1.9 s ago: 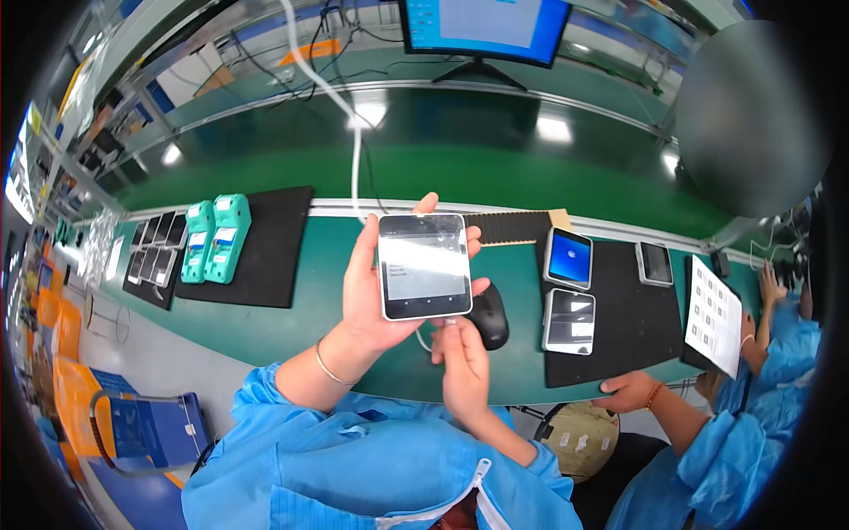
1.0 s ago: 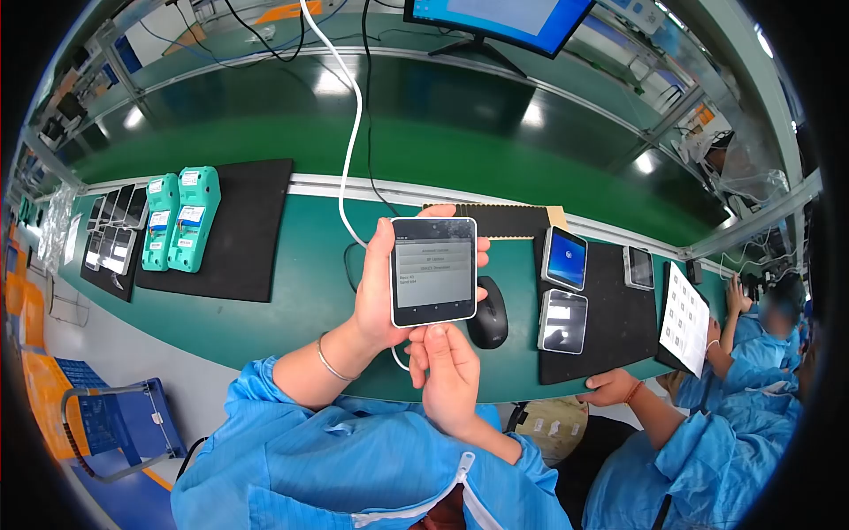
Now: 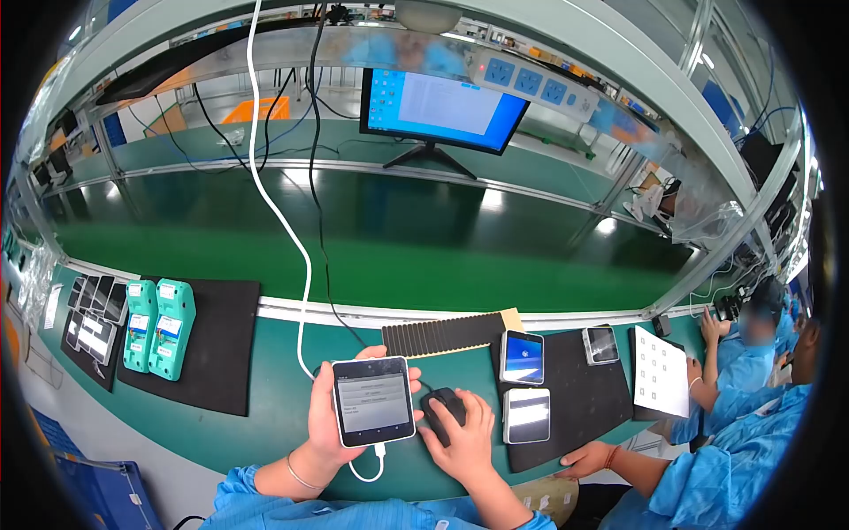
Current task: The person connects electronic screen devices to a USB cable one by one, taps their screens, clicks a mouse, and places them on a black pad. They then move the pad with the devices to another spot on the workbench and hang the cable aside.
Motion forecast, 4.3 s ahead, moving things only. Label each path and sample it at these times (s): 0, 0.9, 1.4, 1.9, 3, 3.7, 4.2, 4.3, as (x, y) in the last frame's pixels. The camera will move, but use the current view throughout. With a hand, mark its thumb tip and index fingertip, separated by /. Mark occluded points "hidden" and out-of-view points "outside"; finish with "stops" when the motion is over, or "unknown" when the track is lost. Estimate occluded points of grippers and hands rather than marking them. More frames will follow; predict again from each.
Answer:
white square touchscreen device: (364, 397) (373, 403) (373, 402) (374, 404) (376, 405) (378, 404) stops
right hand: (423, 431)/(432, 405) (425, 431)/(426, 408) (423, 432)/(423, 410) (426, 429)/(429, 405) (427, 428)/(430, 405) (428, 430)/(438, 404) (410, 464)/(410, 449) (397, 463)/(387, 448)

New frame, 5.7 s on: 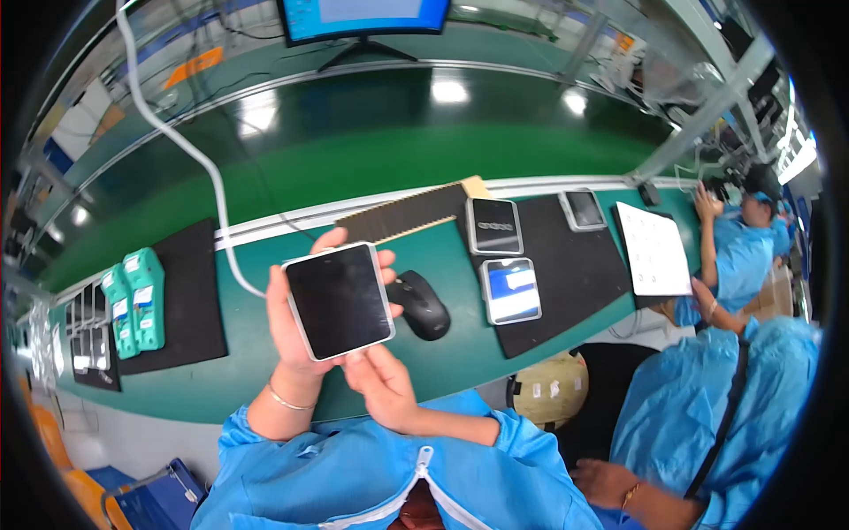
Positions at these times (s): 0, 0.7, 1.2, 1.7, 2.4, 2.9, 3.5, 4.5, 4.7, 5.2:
white square touchscreen device: (338, 301) (346, 297) (361, 297) (362, 298) (452, 193) (552, 217) (542, 219) stops
white square touchscreen device: (582, 209) (582, 209) (582, 209) (582, 209) (582, 209) (582, 209) (589, 211) (493, 315) (375, 285) (324, 274)
white USB cable: (219, 196) (221, 192) (229, 188) (237, 193) (221, 185) (196, 205) (203, 229) (206, 200) (233, 173) (225, 195)
left hand: (271, 263)/(338, 225) (279, 259)/(344, 220) (291, 250)/(361, 219) (295, 251)/(368, 223) (398, 121)/(462, 130) (539, 182)/(540, 183) (581, 234)/(581, 191) (479, 249)/(537, 234) (307, 239)/(381, 197) (260, 243)/(312, 207)
right hand: (351, 357)/(340, 366) (364, 353)/(343, 360) (378, 356)/(351, 359) (373, 354)/(352, 358) (331, 360)/(326, 343) (336, 384)/(330, 347) (542, 477)/(541, 475) (341, 343)/(327, 324) (365, 337)/(356, 329) (348, 351)/(338, 361)

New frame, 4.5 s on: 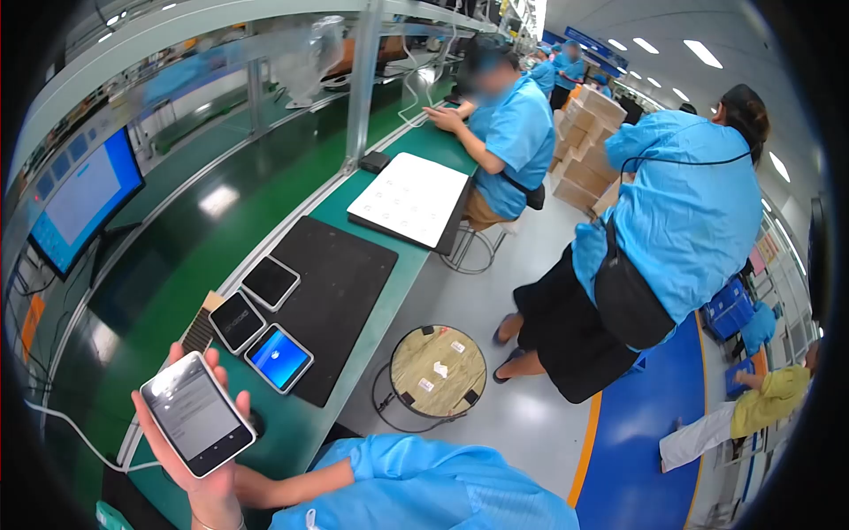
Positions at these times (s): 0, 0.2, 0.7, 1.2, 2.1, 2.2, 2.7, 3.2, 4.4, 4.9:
white square touchscreen device: (196, 413) (150, 438) (147, 450) (154, 452) (154, 459) (149, 463) (151, 465) hidden hidden (151, 463)
white USB cable: (86, 444) (77, 420) (72, 456) (72, 450) (69, 448) (65, 442) stops
black computer mouse: (233, 419) (233, 419) (233, 419) (233, 419) (233, 419) (233, 419) (235, 416) (245, 412) (261, 402) (270, 394)
left hand: (137, 390)/(176, 343) (105, 436)/(116, 387) (114, 451)/(115, 412) (121, 455)/(125, 414) (117, 459)/(122, 415) (114, 463)/(117, 419) (118, 463)/(123, 423) unknown
right hand: (210, 482)/(196, 476) (211, 469)/(206, 467) (196, 485)/(202, 495) (188, 483)/(201, 496) (193, 483)/(199, 489) (209, 484)/(200, 468) (228, 452)/(204, 429) (231, 447)/(206, 429) stops

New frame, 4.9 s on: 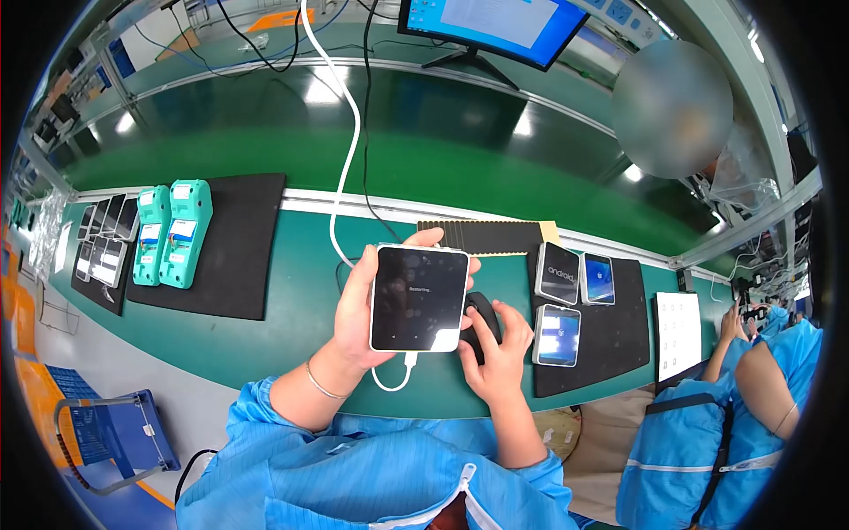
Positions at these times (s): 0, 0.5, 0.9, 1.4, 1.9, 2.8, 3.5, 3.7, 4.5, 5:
white square touchscreen device: (419, 298) (387, 300) (387, 322) (380, 329) (378, 335) (418, 310) (432, 282) (428, 285) (424, 290) (421, 294)
white USB cable: (353, 148) (353, 148) (353, 148) (353, 148) (353, 148) (355, 147) (367, 139) (364, 146) (356, 152) (356, 136)
left hand: (366, 241)/(438, 229) (344, 249)/(401, 229) (333, 275)/(413, 256) (326, 278)/(405, 267) (331, 284)/(392, 254) (372, 259)/(427, 228) (381, 245)/(429, 204) (377, 248)/(429, 208) unknown
right hand: (461, 344)/(471, 314) (444, 385)/(458, 354) (396, 405)/(403, 383) unknown

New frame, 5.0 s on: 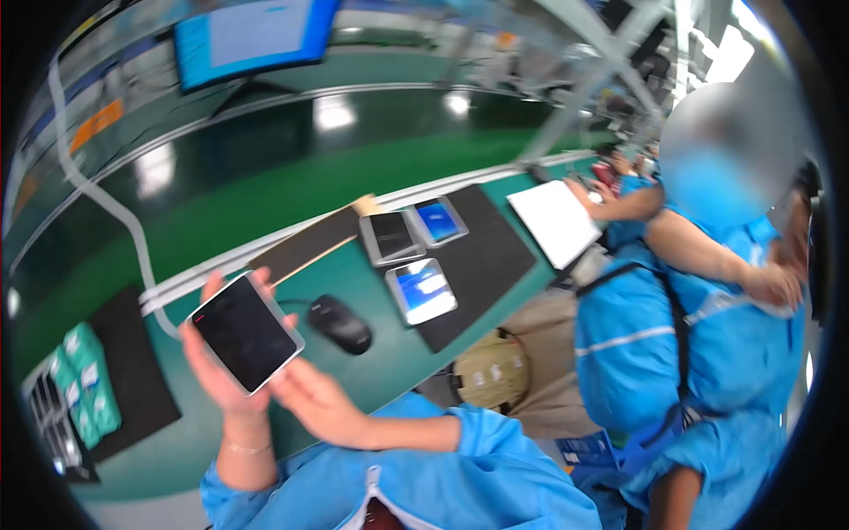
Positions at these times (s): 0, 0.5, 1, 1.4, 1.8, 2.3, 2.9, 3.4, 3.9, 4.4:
white square touchscreen device: (247, 331) (254, 333) (245, 333) (239, 328) (240, 330) (213, 340) (250, 329) (293, 337) (417, 299) (469, 273)
white USB cable: (138, 238) (144, 250) (141, 235) (149, 261) (150, 261) (139, 292) (164, 229) (155, 263) stops
left hand: (181, 323)/(219, 269) (177, 322)/(218, 269) (183, 316)/(218, 265) (198, 313)/(221, 263) (188, 330)/(222, 271) (157, 348)/(189, 296) (176, 316)/(213, 266) (236, 343)/(257, 282) (360, 313)/(339, 264) (412, 298)/(389, 284)
right hand: (275, 380)/(263, 373) (276, 382)/(267, 385) (276, 383)/(261, 378) (274, 375)/(274, 386) (278, 380)/(276, 387) (282, 421)/(273, 416) (282, 393)/(273, 382) (298, 408)/(339, 313) (412, 347)/(468, 284) (466, 299)/(504, 260)

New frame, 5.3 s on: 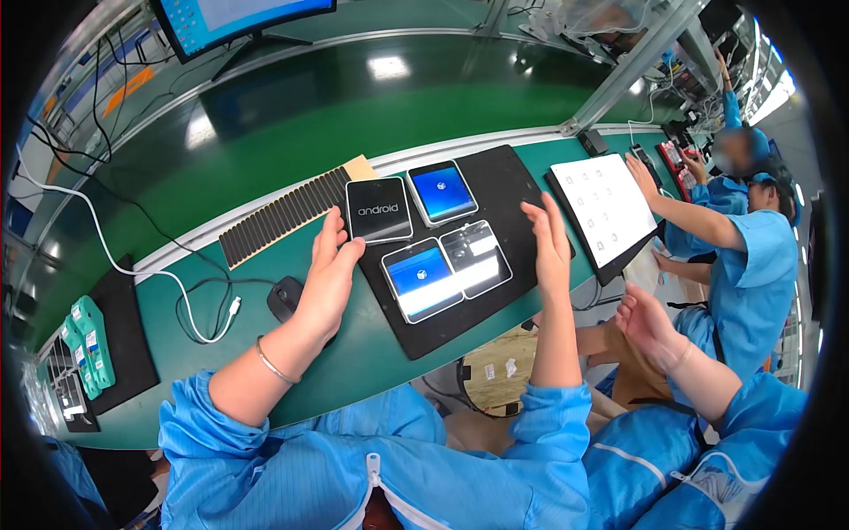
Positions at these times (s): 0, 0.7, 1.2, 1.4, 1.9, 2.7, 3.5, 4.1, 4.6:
white square touchscreen device: (442, 192) (440, 191) (436, 190) (439, 192) (452, 191) (452, 191) (476, 187) stops
white square touchscreen device: (475, 258) (471, 256) (465, 260) (465, 259) (473, 250) (473, 250) (502, 242) stops
white square touchscreen device: (378, 209) (391, 207) (394, 208) (395, 211) (397, 215) (420, 205) (429, 202) stops
white square touchscreen device: (422, 280) (422, 279) (423, 279) (423, 280) (423, 279) (458, 264) stops
left hand: (356, 240)/(336, 211) (377, 246)/(366, 214) (374, 212)/(350, 184) (373, 213)/(349, 184) (369, 258)/(356, 227) (428, 244)/(402, 216) (413, 225)/(390, 193) (410, 224)/(396, 194) (392, 310)/(361, 266)
right hand: (540, 217)/(543, 196) (493, 191)/(484, 172) (462, 149)/(457, 131) (460, 148)/(451, 134) (508, 156)/(496, 146) (544, 199)/(547, 180) (485, 153)/(468, 153) (712, 244)/(717, 239) (551, 230)/(553, 218)

